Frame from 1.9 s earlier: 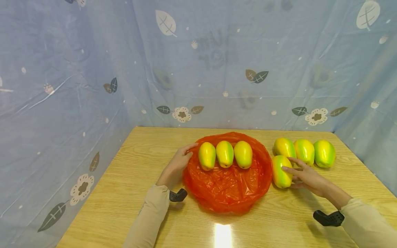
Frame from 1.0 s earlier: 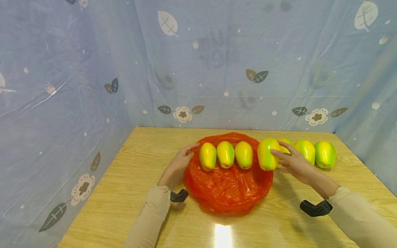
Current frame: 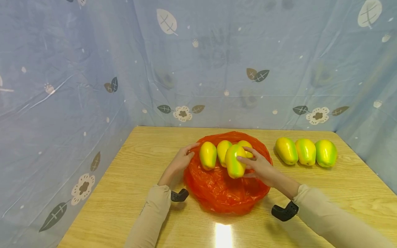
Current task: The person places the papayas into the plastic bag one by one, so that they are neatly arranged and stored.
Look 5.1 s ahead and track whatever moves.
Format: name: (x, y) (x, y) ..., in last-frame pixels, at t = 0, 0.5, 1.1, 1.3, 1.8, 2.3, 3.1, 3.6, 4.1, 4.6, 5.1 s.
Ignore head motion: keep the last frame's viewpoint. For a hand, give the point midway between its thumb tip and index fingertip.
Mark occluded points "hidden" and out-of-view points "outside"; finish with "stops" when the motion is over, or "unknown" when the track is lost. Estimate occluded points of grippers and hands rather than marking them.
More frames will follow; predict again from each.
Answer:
yellow-green papaya: (236, 161) (221, 170) (214, 178) (213, 180) stops
right hand: (242, 153) (226, 161) (218, 171) (216, 173) (213, 175) (218, 172) (250, 147) (270, 136) (296, 129) (315, 128) (332, 128)

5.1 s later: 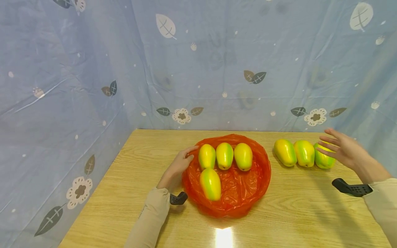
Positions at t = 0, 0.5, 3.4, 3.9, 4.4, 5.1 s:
yellow-green papaya: (324, 156) (324, 156) (328, 140) (321, 138) (306, 142) (283, 148)
right hand: (329, 128) (343, 134) (341, 139) (333, 136) unknown

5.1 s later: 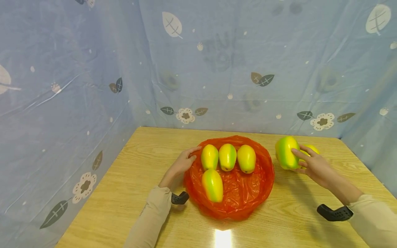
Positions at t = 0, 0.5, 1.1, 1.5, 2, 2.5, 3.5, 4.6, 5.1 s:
yellow-green papaya: (288, 152) (272, 155) (254, 163) (246, 171) (237, 181) (234, 184) stops
right hand: (300, 148) (283, 150) (263, 157) (254, 164) (244, 174) (239, 178) (237, 177) (239, 178) (246, 175)

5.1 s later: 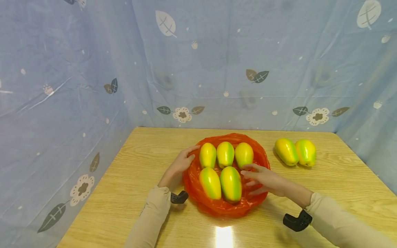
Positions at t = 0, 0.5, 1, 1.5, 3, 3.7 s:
right hand: (244, 172) (257, 162) (269, 152) (281, 146) (309, 134) (318, 134)

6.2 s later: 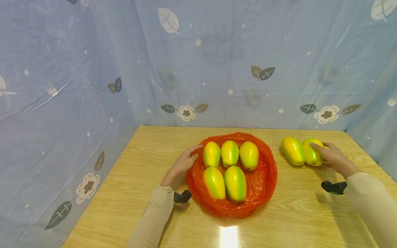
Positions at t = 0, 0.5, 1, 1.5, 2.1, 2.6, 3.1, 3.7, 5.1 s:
yellow-green papaya: hidden hidden (315, 147) (316, 144) (308, 140) (298, 142) (285, 145) (275, 148) (254, 161)

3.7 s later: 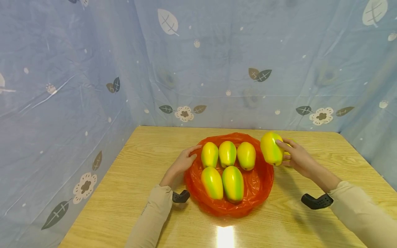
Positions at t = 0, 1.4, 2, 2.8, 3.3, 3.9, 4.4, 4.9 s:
yellow-green papaya: (272, 149) (252, 162) (252, 170) (253, 176) (254, 178) (254, 182) stops
right hand: (282, 140) (260, 152) (259, 158) (260, 166) (260, 169) (259, 172) stops

